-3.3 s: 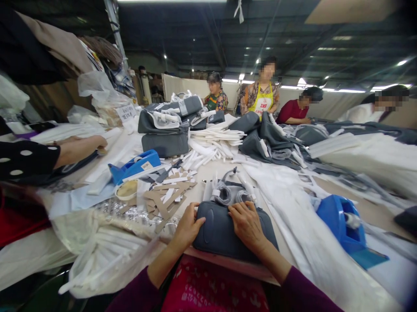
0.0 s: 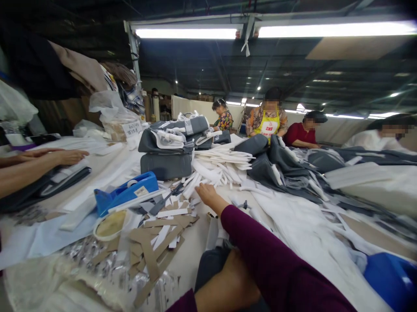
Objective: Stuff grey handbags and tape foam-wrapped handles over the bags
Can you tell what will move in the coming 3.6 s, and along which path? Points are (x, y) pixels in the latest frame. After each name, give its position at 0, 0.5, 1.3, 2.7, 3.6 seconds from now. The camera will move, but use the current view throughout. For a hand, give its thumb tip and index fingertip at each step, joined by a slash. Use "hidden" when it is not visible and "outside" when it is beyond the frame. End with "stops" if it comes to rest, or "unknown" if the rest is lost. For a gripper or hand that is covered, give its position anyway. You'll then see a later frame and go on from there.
grey handbag with foam-wrapped handles: (225, 277) (259, 306) (259, 310) outside outside
thin white stick: hidden (347, 242) (327, 274) hidden hidden
left hand: (266, 273)/(268, 267) (274, 280)/(266, 266) (275, 282)/(266, 266) (284, 298)/(266, 271) (262, 266)/(265, 257)
right hand: (201, 190)/(197, 191) (392, 265)/(402, 266) (363, 289)/(365, 283) (266, 263)/(263, 264) (279, 273)/(268, 255)

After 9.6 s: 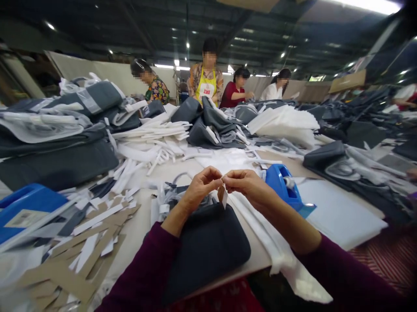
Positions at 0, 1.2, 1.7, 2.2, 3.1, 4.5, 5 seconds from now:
small brown hang tag with string: (223, 196) (214, 179) (214, 177) (213, 169) (219, 170) hidden (210, 183)
left hand: (225, 181)/(222, 179) (202, 165)/(200, 168) (203, 166)/(201, 166) (202, 166)/(201, 167) (205, 168)/(203, 170) (202, 167)/(200, 168) (200, 167)/(196, 162)
right hand: (222, 179)/(225, 185) (217, 169)/(222, 171) (215, 177)/(214, 165) (217, 170)/(220, 172) (217, 165)/(214, 173) (208, 189)/(209, 165) (203, 179)/(197, 150)

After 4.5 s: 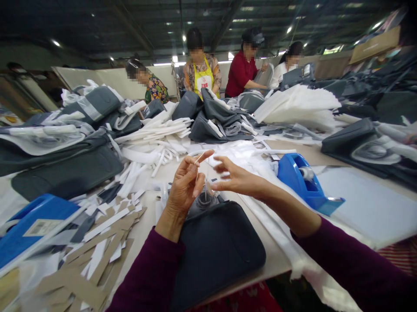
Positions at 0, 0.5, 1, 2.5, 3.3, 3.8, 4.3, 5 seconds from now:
small brown hang tag with string: hidden (212, 183) (220, 170) hidden (203, 172) (202, 165) (201, 156) (189, 168)
left hand: (199, 166)/(197, 168) (197, 166)/(193, 161) (183, 164)/(176, 157) (193, 173)/(195, 177) (188, 183)/(190, 177) (186, 178)/(189, 180) (194, 170)/(195, 173) (181, 165)/(182, 166)
right hand: (209, 190)/(210, 163) (203, 180)/(196, 147) (204, 154)/(206, 160) (196, 166)/(196, 168) (198, 177)/(194, 179) (194, 164)/(195, 168) (202, 164)/(195, 156) (194, 171)/(198, 172)

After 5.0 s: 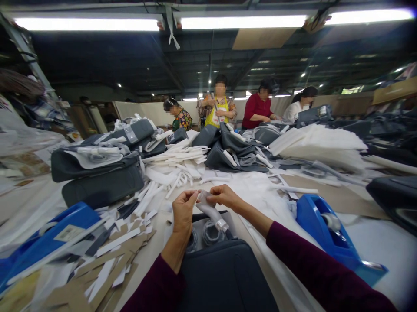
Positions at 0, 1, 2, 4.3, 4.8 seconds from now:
small brown hang tag with string: (204, 197) (225, 201) hidden hidden hidden
long translucent white foam strip: hidden hidden hidden (273, 222) (246, 244)
left hand: (198, 193)/(198, 193) (201, 203)/(207, 198) (192, 212)/(199, 208) (199, 205)/(202, 207) (199, 207)/(211, 199)
right hand: (208, 200)/(212, 202) (226, 196)/(224, 198) (214, 217)/(208, 198) (272, 201)/(271, 207) (229, 234)/(223, 222)

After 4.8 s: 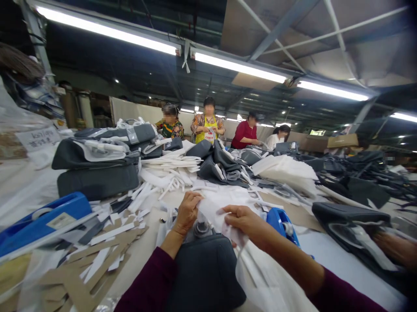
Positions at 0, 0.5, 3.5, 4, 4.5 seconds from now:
grey handbag with foam-wrapped handles: (203, 269) (203, 269) (203, 261) (203, 255) (199, 269)
long translucent white foam strip: (231, 232) (233, 271) hidden hidden hidden
left hand: (196, 205)/(206, 200) (201, 207)/(213, 204) (186, 206)/(185, 207) (177, 201)/(179, 200) (185, 204)/(186, 204)
right hand: (223, 219)/(216, 214) (250, 264)/(245, 242) unknown

